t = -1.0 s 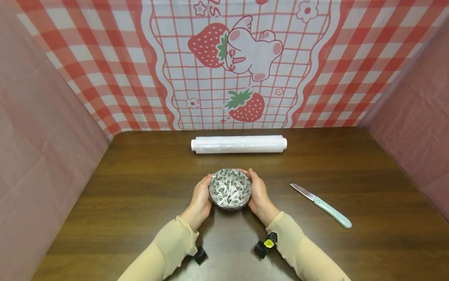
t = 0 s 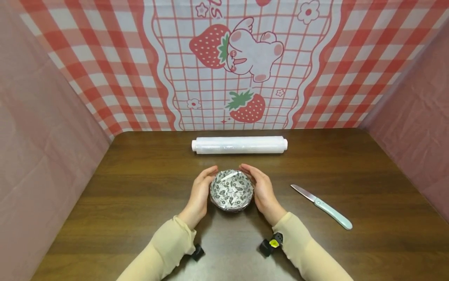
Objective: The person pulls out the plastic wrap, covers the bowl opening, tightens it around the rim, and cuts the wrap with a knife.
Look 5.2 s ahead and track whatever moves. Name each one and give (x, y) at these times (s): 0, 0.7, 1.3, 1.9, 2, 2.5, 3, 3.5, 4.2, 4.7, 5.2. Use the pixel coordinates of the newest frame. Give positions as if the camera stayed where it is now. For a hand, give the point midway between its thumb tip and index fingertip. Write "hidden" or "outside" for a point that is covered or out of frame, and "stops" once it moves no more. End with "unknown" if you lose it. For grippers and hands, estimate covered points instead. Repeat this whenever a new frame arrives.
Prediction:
mint green folding knife: (323, 205) (323, 205) (323, 205) (323, 205) (323, 205) (321, 204) (322, 205) (322, 206) (322, 204) (314, 203) (301, 208)
left hand: (220, 171) (242, 178) (258, 185) (273, 196) (274, 198) (284, 207) (288, 210) (294, 212) (299, 209) (299, 203) (291, 204)
right hand: (251, 166) (274, 167) (290, 173) (310, 185) (313, 188) (322, 200) (322, 204) (322, 204) (321, 205) (312, 202) (298, 208)

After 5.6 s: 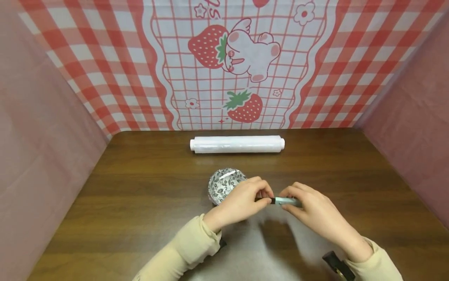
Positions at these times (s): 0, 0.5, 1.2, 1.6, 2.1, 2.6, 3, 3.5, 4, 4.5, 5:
mint green folding knife: (283, 201) (263, 191) (247, 177) (247, 176) (247, 174) (247, 171) (245, 168) (244, 165) stops
left hand: (275, 199) (252, 185) (236, 174) (237, 173) (237, 171) (236, 168) stops
right hand: (284, 204) (263, 191) (248, 177) (249, 176) (249, 174) (248, 170) (248, 166) (248, 163) stops

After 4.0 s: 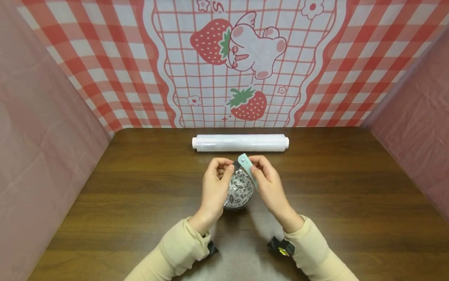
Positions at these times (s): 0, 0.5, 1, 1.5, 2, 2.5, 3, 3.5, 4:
left hand: (237, 164) (237, 167) (240, 166) (240, 168) (240, 169) (239, 167) (239, 168) (241, 170) (243, 173)
right hand: (253, 163) (252, 165) (253, 163) (254, 163) (255, 162) (257, 166) (256, 168) (252, 172) (250, 173)

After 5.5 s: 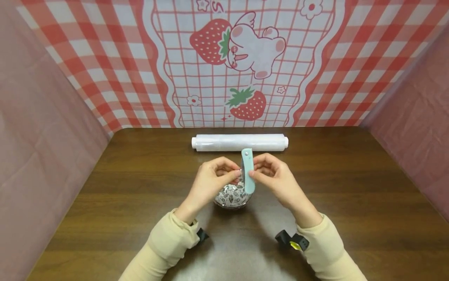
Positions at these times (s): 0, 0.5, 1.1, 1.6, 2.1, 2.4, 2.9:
mint green folding knife: (248, 171) (259, 165) (265, 171) (270, 181) (272, 189) (271, 191) (269, 192)
left hand: (244, 171) (237, 164) (231, 159) (228, 159) (228, 159) (225, 158) (223, 154)
right hand: (254, 169) (264, 162) (270, 166) (274, 178) (275, 184) (274, 185) (273, 187)

